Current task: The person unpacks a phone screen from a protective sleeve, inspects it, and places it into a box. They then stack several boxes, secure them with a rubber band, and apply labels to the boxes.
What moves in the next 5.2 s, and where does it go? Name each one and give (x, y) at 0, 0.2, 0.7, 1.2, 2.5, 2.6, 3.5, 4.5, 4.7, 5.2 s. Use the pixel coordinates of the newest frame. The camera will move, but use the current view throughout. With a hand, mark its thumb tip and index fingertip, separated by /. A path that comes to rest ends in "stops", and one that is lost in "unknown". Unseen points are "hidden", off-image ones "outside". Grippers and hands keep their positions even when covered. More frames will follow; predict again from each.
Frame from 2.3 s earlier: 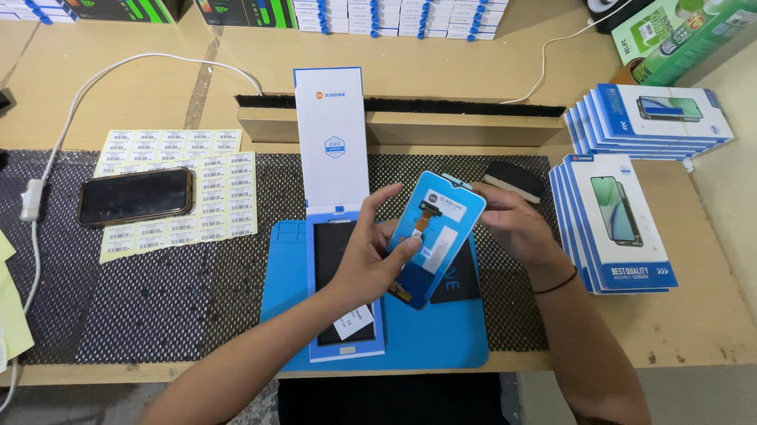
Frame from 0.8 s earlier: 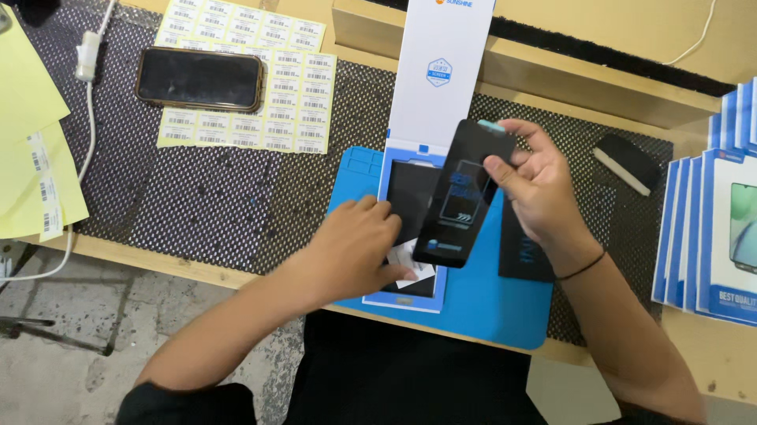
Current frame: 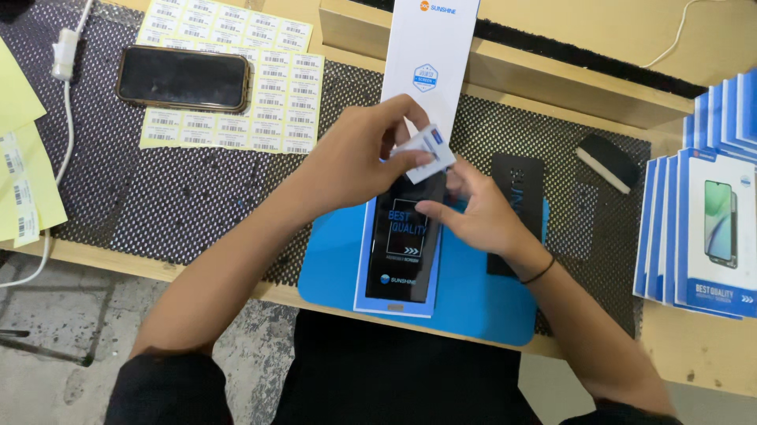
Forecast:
small white alcohol swab packet: (427, 153) (428, 193) (415, 221) (411, 146) (407, 209) (408, 208) (406, 218) hidden hidden hidden
black Sunshine sleeve card: (517, 195) (517, 195) (522, 214) (446, 208) (402, 240) (403, 239) (405, 246) hidden hidden hidden
white and blue flip-lid screen box: (402, 236) (402, 236) (402, 236) (402, 236) (402, 236) (402, 236) (412, 242) (509, 228) (712, 205) outside
left hand: (425, 167)/(424, 139) (426, 205)/(424, 178) (419, 212)/(421, 209) (405, 131)/(401, 134) (396, 220)/(400, 190) (395, 219)/(398, 196) (313, 73)/(382, 81) (445, 190)/(426, 155) (536, 201)/(527, 175) (754, 245)/(664, 214)
right hand: (417, 214)/(427, 162) (405, 230)/(424, 169) (506, 203)/(519, 163) (453, 170)/(469, 146) (423, 209)/(413, 203) (417, 215)/(416, 205) (523, 152)/(502, 144) (547, 201)/(536, 159) outside outside/(727, 223)

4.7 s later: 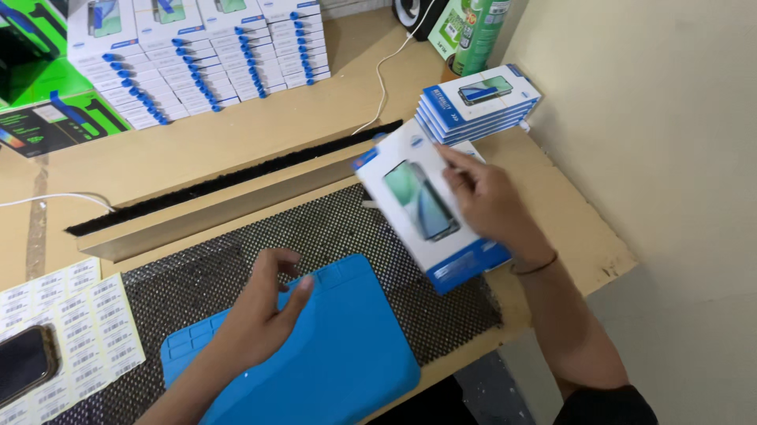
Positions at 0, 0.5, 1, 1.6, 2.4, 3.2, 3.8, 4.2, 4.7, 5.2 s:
white and blue flip-lid screen box: (428, 207) (485, 194) (458, 212) (287, 263) (289, 277) (304, 302) (304, 296) (303, 289) (306, 295) hidden
stack of white and blue screen boxes: (475, 159) (479, 204) (443, 215) (258, 281) (275, 281) (291, 270) (298, 264) (300, 258) (304, 264) (352, 284)
left hand: (309, 290)/(306, 268) (472, 212)/(438, 214) (464, 255)/(389, 192) (246, 279)/(223, 287) (272, 339)/(227, 260) (286, 346)/(206, 278) (310, 334)/(235, 277) (301, 336)/(242, 266) (307, 340)/(248, 269) (318, 330)/(297, 264)
right hand: (449, 180)/(437, 152) (478, 176)/(475, 195) (468, 213)/(457, 186) (287, 253)/(286, 261) (323, 276)/(307, 238) (332, 318)/(315, 266) (314, 327)/(293, 314) (318, 326)/(300, 309) (315, 329)/(297, 309) (380, 302)/(394, 255)

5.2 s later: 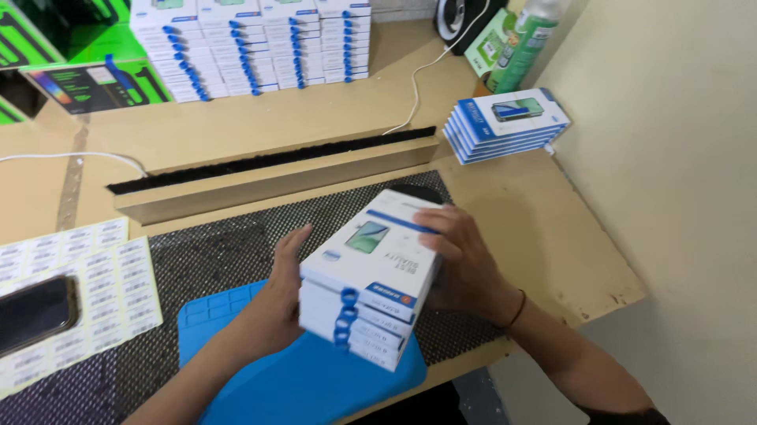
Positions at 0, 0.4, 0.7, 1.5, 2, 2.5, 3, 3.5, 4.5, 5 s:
stack of white and blue screen boxes: (371, 274) (520, 197) (531, 173) (535, 165) (543, 155) (555, 149) (543, 157) (544, 155) (539, 163) (538, 164)
white and blue screen box with blue tape: (376, 242) (526, 180) (533, 160) (538, 154) (549, 148) (561, 141) (549, 147) (550, 144) (576, 126) (545, 151)
left hand: (334, 313)/(323, 247) (455, 209)/(437, 206) (538, 185)/(486, 189) (508, 81)/(489, 83) (509, 110)/(485, 120) (538, 73)/(503, 107) (497, 78)/(481, 88) (478, 139)/(466, 149) (530, 189)/(521, 168) (493, 167)/(468, 173)
right hand: (399, 293)/(423, 248) (546, 218)/(546, 188) (548, 204)/(554, 168) (581, 186)/(582, 183) (583, 141)/(594, 165) (607, 133)/(611, 154) (554, 169)/(594, 156) (493, 193)/(512, 156) (591, 148)/(605, 138) (530, 196)/(536, 172)

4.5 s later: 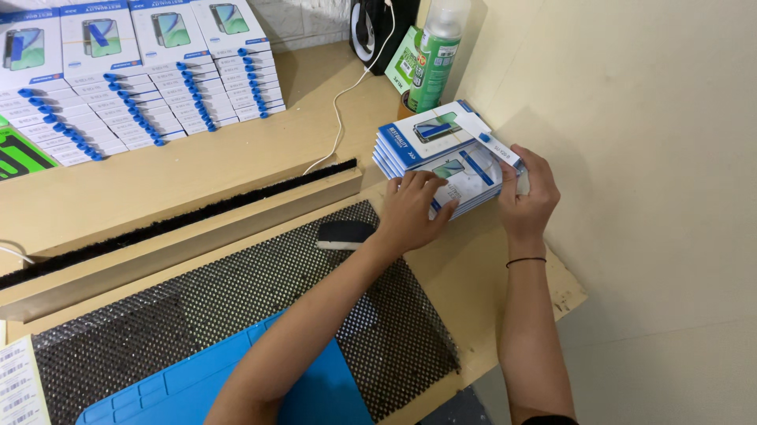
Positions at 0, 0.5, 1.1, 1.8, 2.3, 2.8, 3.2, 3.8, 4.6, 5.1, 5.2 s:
stack of white and blue screen boxes: (461, 183) (463, 182) (458, 180) (195, 296) (131, 331) (195, 313) (196, 314) (146, 318) (247, 312) (213, 327) (202, 336)
white and blue screen box with blue tape: (487, 144) (466, 170) (474, 155) (324, 270) (227, 324) (267, 312) (265, 303) (331, 265) (262, 342) (228, 354) (216, 367)
left hand: (456, 211)/(446, 189) (420, 191)/(400, 196) (460, 191)/(408, 183) (196, 285)/(159, 243) (152, 315)/(111, 264) (140, 286)/(150, 238) (164, 293)/(205, 320) (106, 359)/(140, 320) (240, 410)/(156, 328) outside/(130, 325) outside/(127, 326)
right hand: (504, 166)/(516, 155) (459, 216)/(460, 193) (486, 184)/(486, 163) (341, 228)/(329, 222) (238, 346)/(249, 297) (217, 371)/(263, 275) (236, 346)/(249, 296) (335, 289)/(339, 279) (272, 361)/(251, 342) (243, 385)/(278, 375) (254, 382)/(242, 408)

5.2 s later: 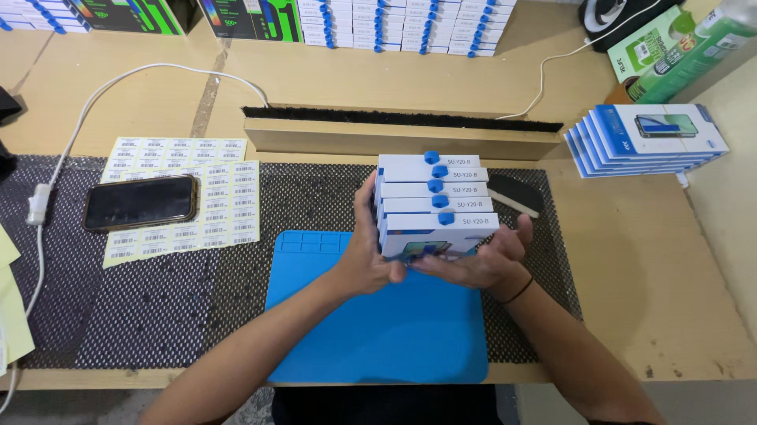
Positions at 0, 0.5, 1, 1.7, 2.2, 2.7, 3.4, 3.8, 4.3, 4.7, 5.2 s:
stack of white and blue screen boxes: (435, 207) (434, 205) (443, 212) (440, 227) (444, 219) (442, 217) (442, 218) (434, 213) (434, 204) (432, 203) (438, 210)
white and blue screen box with blue tape: (439, 235) (439, 234) (415, 248) (447, 249) (445, 249) (443, 246) (442, 247) (435, 239) (436, 231) (433, 227) (441, 240)
thin yellow rubber band: hidden (431, 276) hidden hidden (438, 211) (404, 192) hidden hidden hidden hidden hidden
left hand: (409, 291)/(378, 175) (432, 264)/(381, 186) (438, 271)/(403, 203) (440, 273)/(395, 201) (440, 273)/(395, 201) (439, 271)/(393, 195) (437, 272)/(394, 199) (422, 277)/(378, 175) (400, 269)/(387, 177) (403, 267)/(388, 183) (431, 287)/(381, 173)
right hand: (419, 270)/(431, 279) (441, 295)/(449, 294) (408, 306)/(410, 315) (405, 202)/(410, 221) (492, 209)/(485, 206) (423, 169)/(412, 162) (450, 182)/(446, 188) (443, 193)/(436, 191) (439, 275)/(439, 213) (440, 267)/(440, 226) (430, 284)/(455, 202)

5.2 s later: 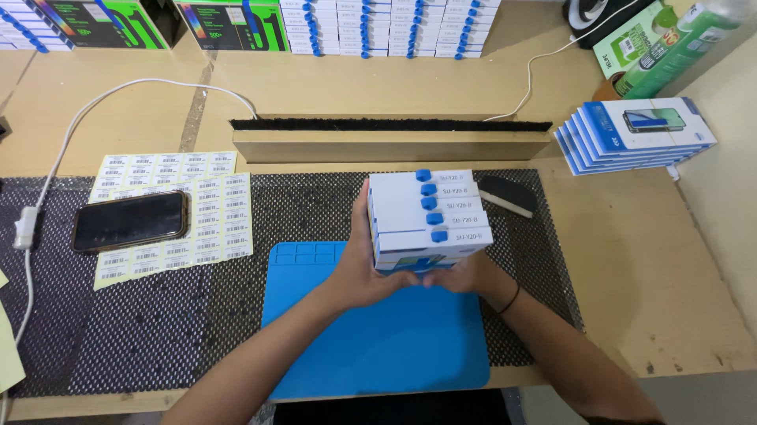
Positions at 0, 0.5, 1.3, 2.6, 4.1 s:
stack of white and blue screen boxes: (427, 220) (425, 227) (422, 219) (675, 203) (672, 186)
left hand: (421, 299)/(368, 185) (426, 308)/(369, 200) (422, 277)/(362, 198) (650, 151)/(649, 112) (570, 172)/(566, 166)
right hand: (422, 293)/(444, 210) (417, 294)/(402, 260) (418, 284)/(403, 246) (668, 240)/(682, 200) (645, 218)/(651, 187)

